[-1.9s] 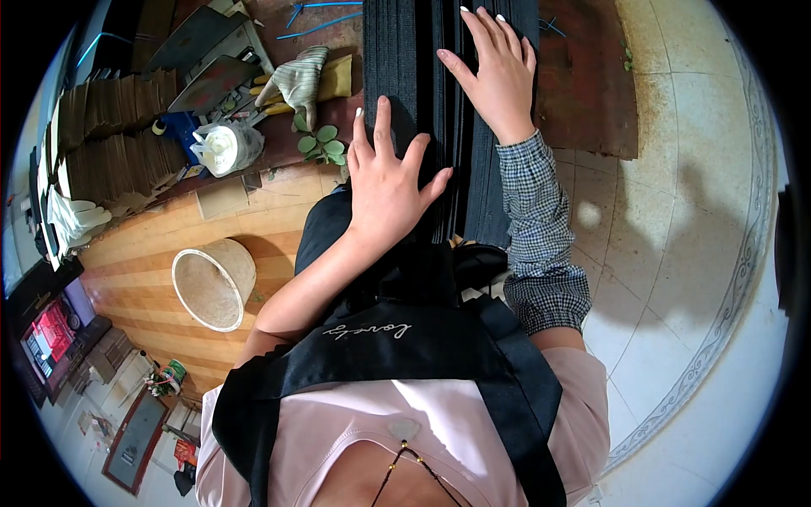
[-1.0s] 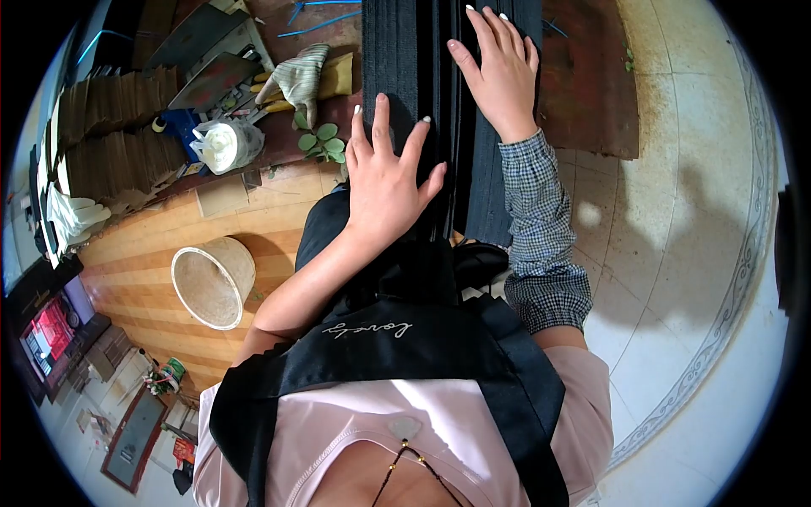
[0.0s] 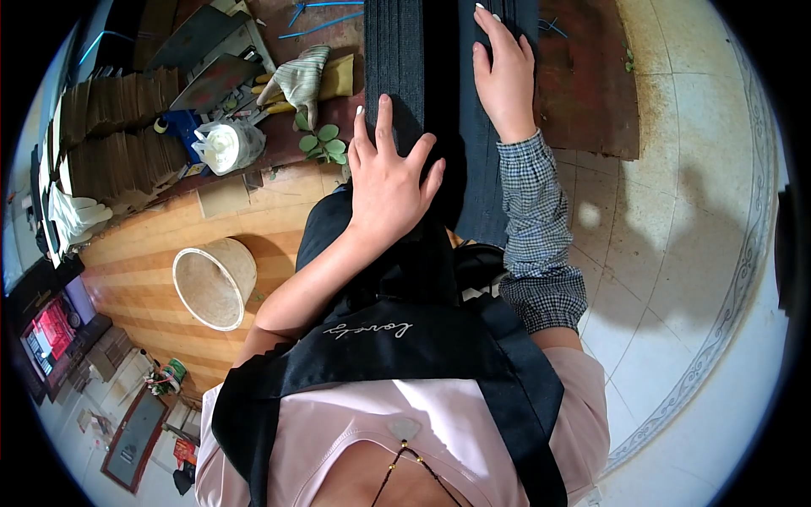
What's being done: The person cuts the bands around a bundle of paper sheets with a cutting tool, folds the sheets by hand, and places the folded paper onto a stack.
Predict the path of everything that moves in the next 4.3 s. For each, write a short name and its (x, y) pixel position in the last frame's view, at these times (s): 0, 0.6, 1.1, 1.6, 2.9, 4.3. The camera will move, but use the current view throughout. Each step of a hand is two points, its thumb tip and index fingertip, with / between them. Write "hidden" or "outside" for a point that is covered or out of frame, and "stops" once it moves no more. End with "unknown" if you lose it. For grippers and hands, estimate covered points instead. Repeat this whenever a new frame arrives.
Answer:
left hand: (430, 163)/(430, 137) (431, 166)/(431, 129) (425, 164)/(436, 128) (441, 167)/(437, 129) (450, 177)/(436, 138) (443, 172)/(443, 130)
right hand: (472, 44)/(478, 14) (458, 44)/(476, 10) stops

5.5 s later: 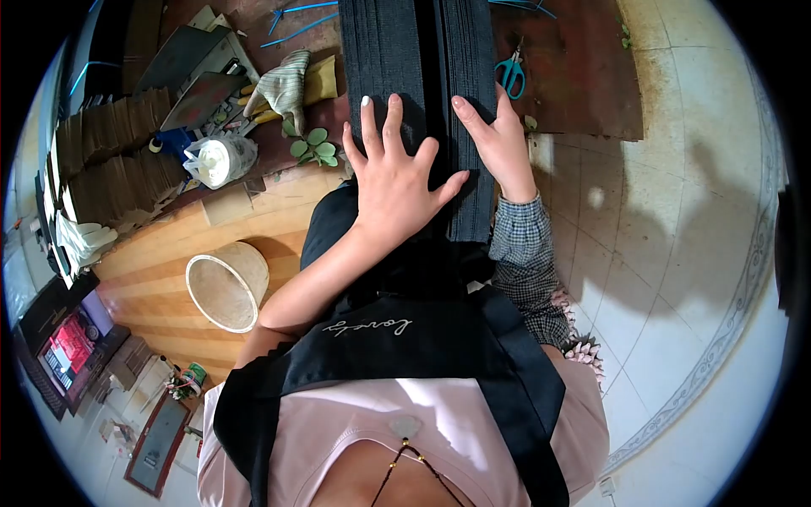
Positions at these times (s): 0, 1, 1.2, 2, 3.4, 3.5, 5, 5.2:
left hand: (458, 175)/(426, 152) (428, 161)/(428, 127) (441, 164)/(428, 128) (450, 169)/(427, 140) (435, 164)/(427, 129) (438, 165)/(429, 129) (451, 171)/(432, 131) (443, 168)/(433, 128)

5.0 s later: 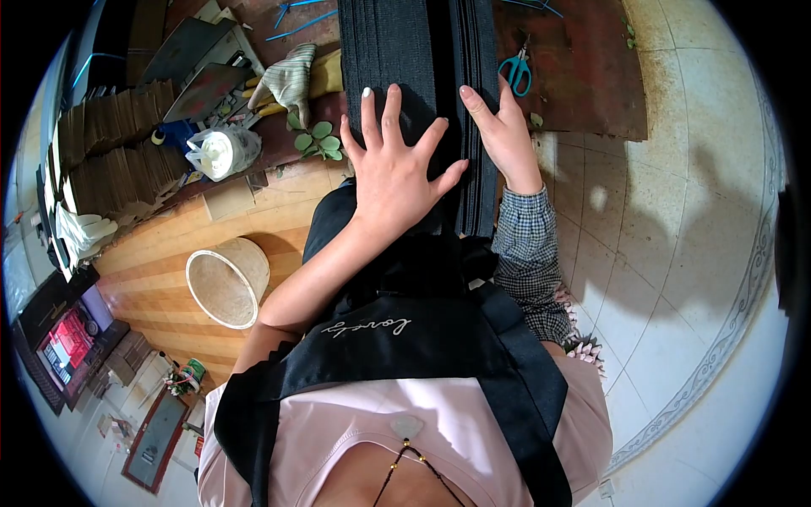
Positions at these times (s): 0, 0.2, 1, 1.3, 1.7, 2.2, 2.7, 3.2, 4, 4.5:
right hand: (464, 86)/(491, 69) (467, 84)/(490, 69) (457, 93)/(484, 69) (457, 96)/(484, 67) (460, 97)/(483, 68) (462, 97)/(485, 71) (494, 80)/(493, 68) (484, 82)/(494, 69) stops

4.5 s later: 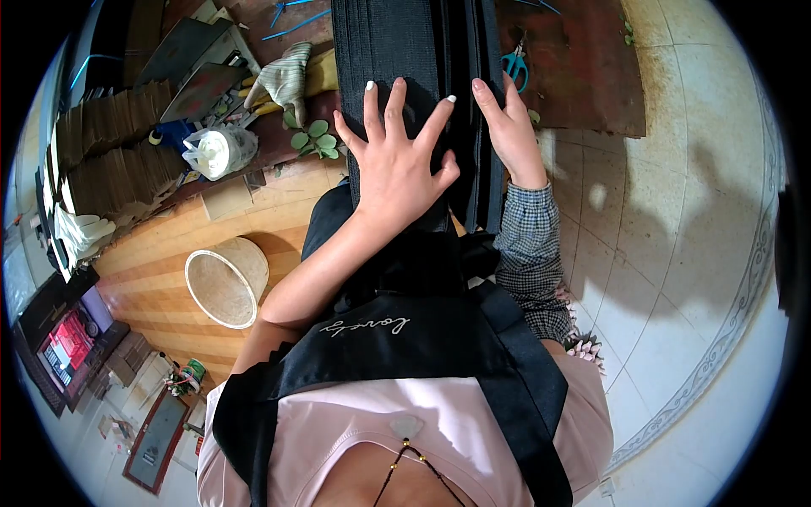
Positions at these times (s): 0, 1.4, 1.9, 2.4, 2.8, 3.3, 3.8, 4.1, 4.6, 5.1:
left hand: (448, 153)/(443, 115) (462, 155)/(445, 120) (466, 160)/(445, 118) (460, 157)/(446, 118) (472, 155)/(459, 122) (467, 152)/(465, 113) (485, 163)/(472, 116) (479, 162)/(471, 116) (477, 159)/(477, 116) (488, 166)/(476, 116)
right hand: (475, 80)/(488, 66) (496, 74)/(487, 63) (472, 77)/(471, 65) (473, 78)/(470, 65) (488, 77)/(486, 64) (497, 77)/(492, 66) (497, 79)/(491, 68) (494, 78)/(487, 66) (505, 80)/(493, 66) (491, 80)/(486, 69)

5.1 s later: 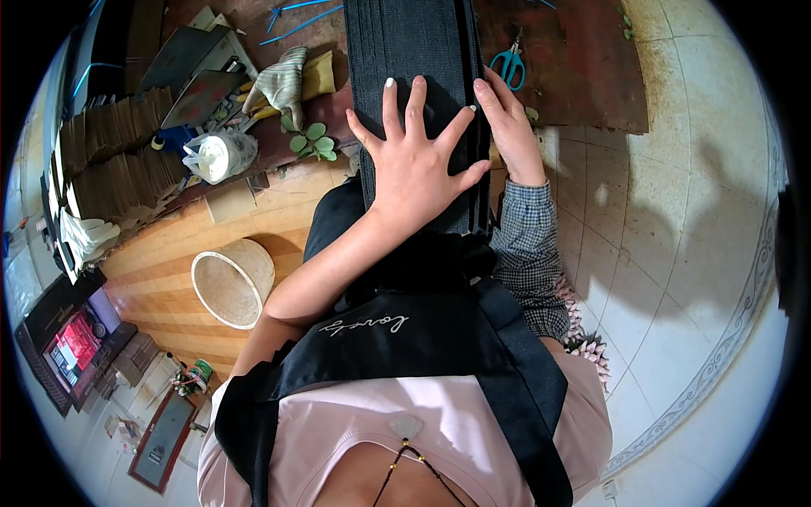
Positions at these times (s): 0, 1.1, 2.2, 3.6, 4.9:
stack of black paper sheets: (416, 71) (407, 67) (363, 55) (314, 68) (82, 54)
left hand: (480, 165)/(467, 115) (450, 143)/(423, 85) (292, 102)/(252, 94) (267, 147)/(280, 136) unknown
right hand: (480, 78)/(477, 67) (471, 77)/(465, 65) (327, 122)/(361, 77) (378, 69)/(393, 66) unknown

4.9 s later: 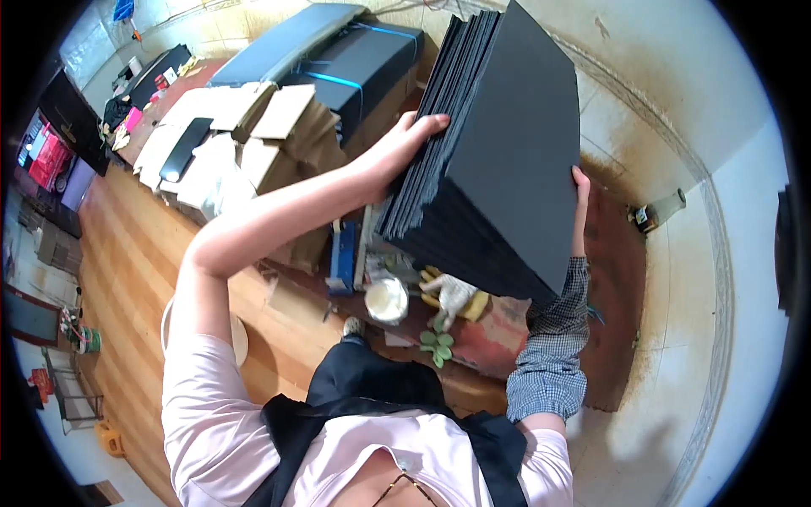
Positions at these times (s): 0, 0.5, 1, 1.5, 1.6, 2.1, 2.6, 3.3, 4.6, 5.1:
stack of black paper sheets: (492, 165) (427, 69) (383, 45) (357, 55) (356, 56) (335, 46) (334, 47) hidden hidden hidden
left hand: (446, 117)/(437, 124) (373, 25)/(390, 48) (346, 21)/(357, 44) (342, 45)/(342, 58) (339, 50)/(338, 61) (308, 32)/(300, 35) (304, 46)/(292, 39) (494, 151)/(529, 131) (503, 359)/(496, 362) (512, 362)/(502, 356)
right hand: (573, 172)/(539, 165) (479, 60)/(480, 60) (439, 24)/(421, 37) (413, 33)/(397, 42) (410, 32)/(396, 42) (400, 40)/(386, 42) (391, 39)/(386, 50) (469, 277)/(458, 268) (506, 411)/(507, 407) (524, 385)/(522, 388)

